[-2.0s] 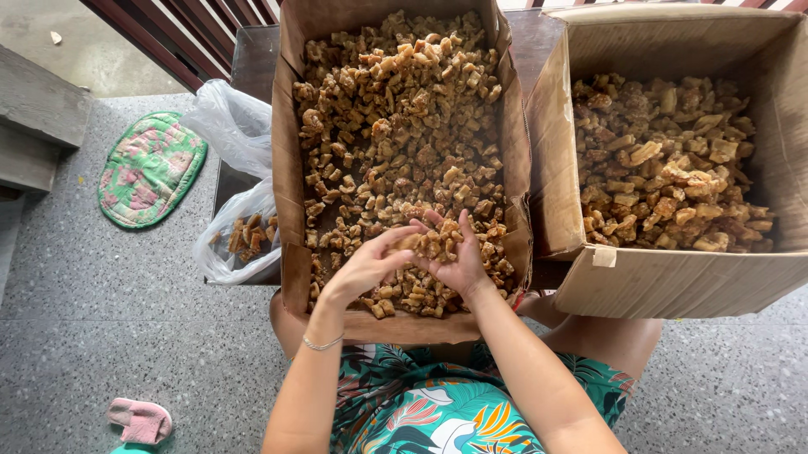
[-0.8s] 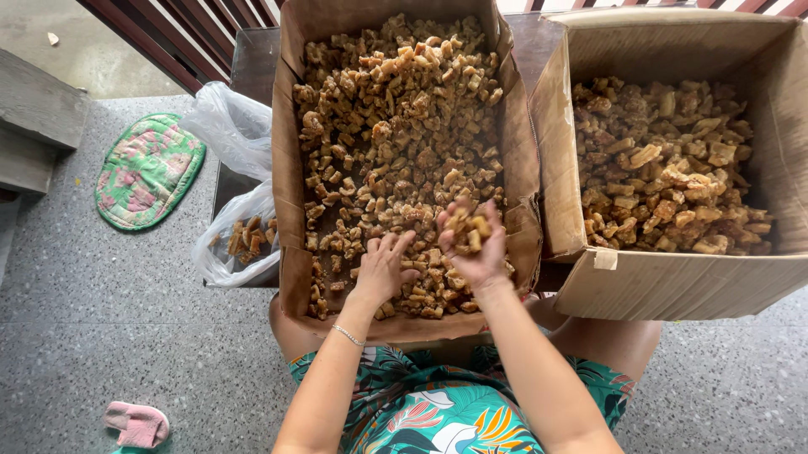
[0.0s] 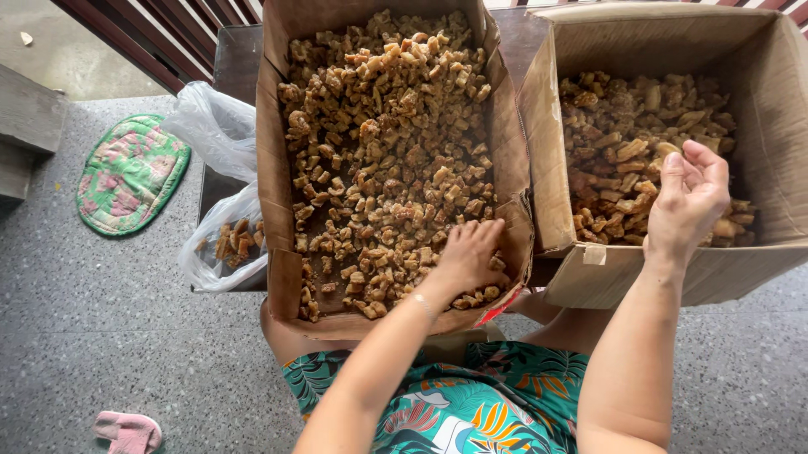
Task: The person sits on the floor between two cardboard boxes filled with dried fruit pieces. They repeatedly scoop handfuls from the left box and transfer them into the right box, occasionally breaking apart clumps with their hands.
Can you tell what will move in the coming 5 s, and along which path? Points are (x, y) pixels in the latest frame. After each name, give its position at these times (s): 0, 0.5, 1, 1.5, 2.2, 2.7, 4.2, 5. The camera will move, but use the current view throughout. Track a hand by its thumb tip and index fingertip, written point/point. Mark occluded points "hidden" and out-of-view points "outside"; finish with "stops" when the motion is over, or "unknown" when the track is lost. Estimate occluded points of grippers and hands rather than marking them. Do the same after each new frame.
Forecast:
handful of dried fruit pieces: hidden hidden hidden hidden (423, 238) (435, 243) (441, 237) (447, 232)
left hand: (509, 284)/(502, 216) (431, 266)/(429, 241) (453, 277)/(460, 265) (420, 286)/(415, 243) (418, 206)/(417, 193) (411, 241)/(411, 219) (423, 239)/(427, 220) (367, 282)/(352, 261)
right hand: (673, 152)/(687, 145) (693, 162)/(695, 154) (479, 185)/(474, 181) (444, 210)/(443, 204) (436, 206)/(398, 218) (461, 206)/(417, 206) (463, 204)/(428, 201) (466, 207)/(447, 203)

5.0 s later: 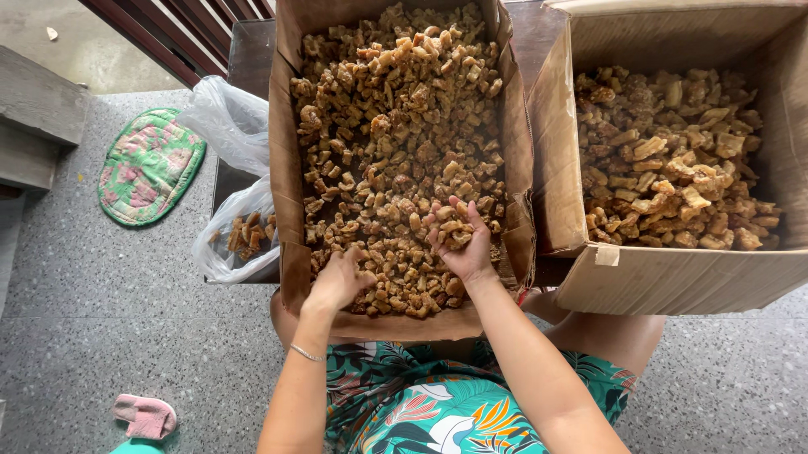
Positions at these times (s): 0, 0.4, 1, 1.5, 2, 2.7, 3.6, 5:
handful of dried fruit pieces: (454, 228) (453, 229) (451, 233) (448, 229) (519, 187) hidden hidden hidden
left hand: (373, 276)/(358, 255) (365, 281)/(372, 268) (438, 218)/(452, 211) (415, 219)/(414, 186) (371, 227)/(370, 213) (375, 225)/(369, 209) (407, 242)/(412, 215) (406, 212)/(408, 213)
right hand: (473, 203)/(454, 199) (475, 203)/(451, 199) (468, 204)/(439, 204) (471, 207)/(444, 203) (556, 160)/(524, 159) (681, 91)/(688, 75) (463, 215)/(456, 212) (483, 202)/(452, 196)

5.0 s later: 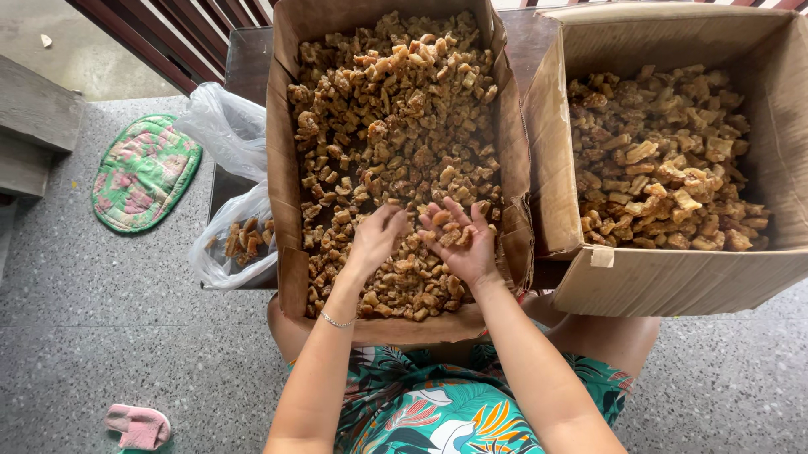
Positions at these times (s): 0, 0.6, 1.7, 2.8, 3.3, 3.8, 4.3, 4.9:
handful of dried fruit pieces: (452, 232) (440, 242) (451, 240) (457, 237) (447, 244) (444, 236) (568, 153) hidden
left hand: (402, 216)/(404, 217) (438, 204)/(453, 205) (376, 260)/(387, 246) (383, 247)/(399, 222) (434, 235)/(455, 214) (374, 213)/(378, 196) (340, 232)/(340, 223) (335, 234)/(335, 222)
right hand: (478, 205)/(447, 200) (458, 209)/(425, 213) (458, 213)/(442, 202) (476, 212)/(458, 201) (460, 213)/(435, 209) (460, 211)/(439, 210) (610, 126)/(577, 129) (636, 67)/(629, 58)

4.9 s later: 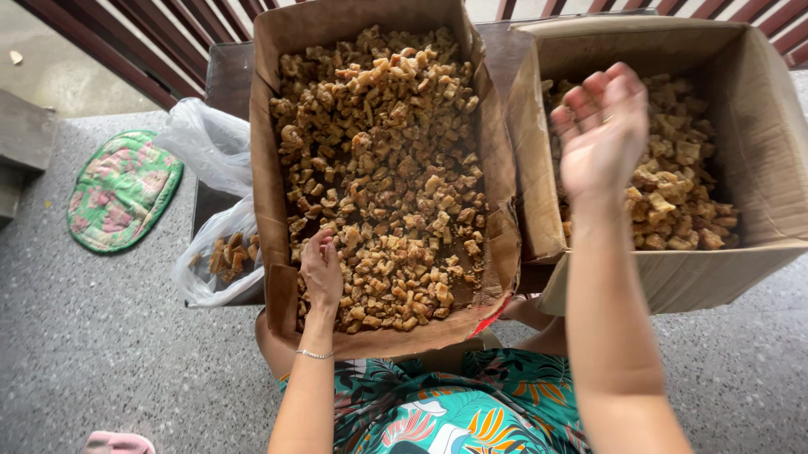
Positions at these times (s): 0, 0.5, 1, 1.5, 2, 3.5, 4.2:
handful of dried fruit pieces: hidden hidden hidden (437, 241) (472, 240) (450, 244) (445, 248)
left hand: (328, 245)/(328, 234) (363, 252)/(334, 225) (360, 230)/(371, 233) (405, 213)/(402, 212) (463, 221)/(460, 176) (375, 287)/(378, 262) (428, 257)/(445, 223)
right hand: (620, 81)/(614, 72) (451, 227)/(448, 227) (445, 225)/(433, 228) (454, 219)/(426, 223) (493, 220)/(472, 224) (457, 221)/(443, 213) (464, 220)/(427, 221)

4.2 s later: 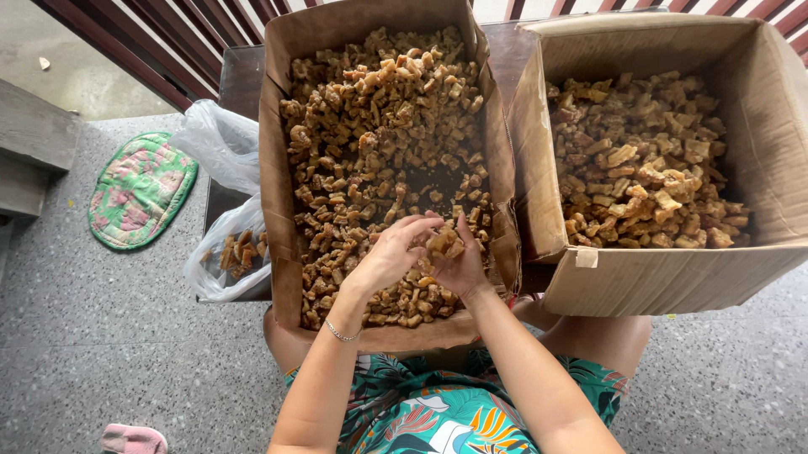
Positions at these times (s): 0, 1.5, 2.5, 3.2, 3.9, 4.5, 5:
handful of dried fruit pieces: (444, 243) (458, 240) (461, 235) (434, 246) (444, 243) (683, 146) hidden
left hand: (427, 251)/(443, 218) (403, 282)/(403, 264) (407, 258)/(421, 239) (410, 249)/(412, 215) (376, 240)/(374, 222) (365, 243)/(362, 232) (343, 213)/(345, 205)
right hand: (464, 217)/(427, 217) (478, 215)/(456, 208) (479, 213)/(464, 208) (454, 219)/(425, 214) (461, 217)/(439, 213) (748, 124)/(703, 114) (703, 126)/(706, 117)

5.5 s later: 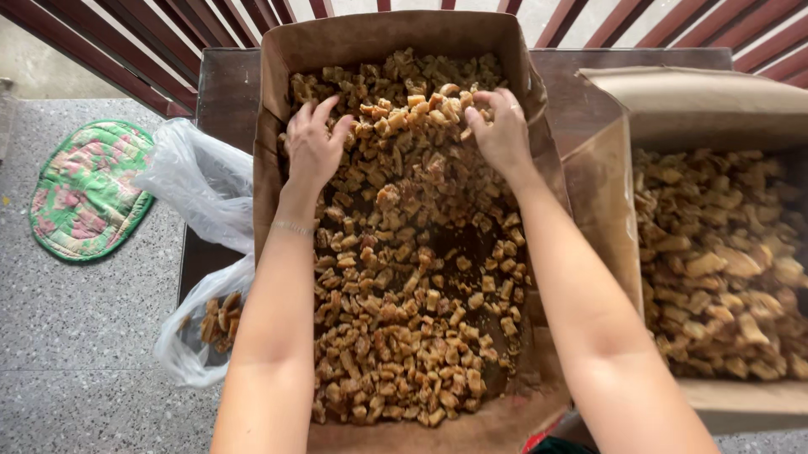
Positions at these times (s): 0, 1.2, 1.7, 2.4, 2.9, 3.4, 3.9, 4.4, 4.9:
pile of small dried fruit pieces: (401, 227) (398, 204) (405, 232) (399, 248) (385, 226) (381, 232) (399, 224) (391, 232) (397, 230)
left hand: (349, 117)/(333, 95) (394, 231)/(393, 201) (417, 73)/(412, 60) (421, 147)/(406, 141) (407, 216)/(405, 211) (345, 99)/(342, 89) (345, 73)/(330, 55) (376, 161)/(361, 158) (332, 74)/(319, 55)
right hand: (469, 108)/(477, 93) (426, 232)/(423, 207) (453, 78)/(460, 64) (425, 150)/(436, 148) (415, 203)/(420, 204) (431, 120)/(438, 106) (419, 63)/(430, 50) (341, 142)/(345, 136) (396, 128)/(397, 132)

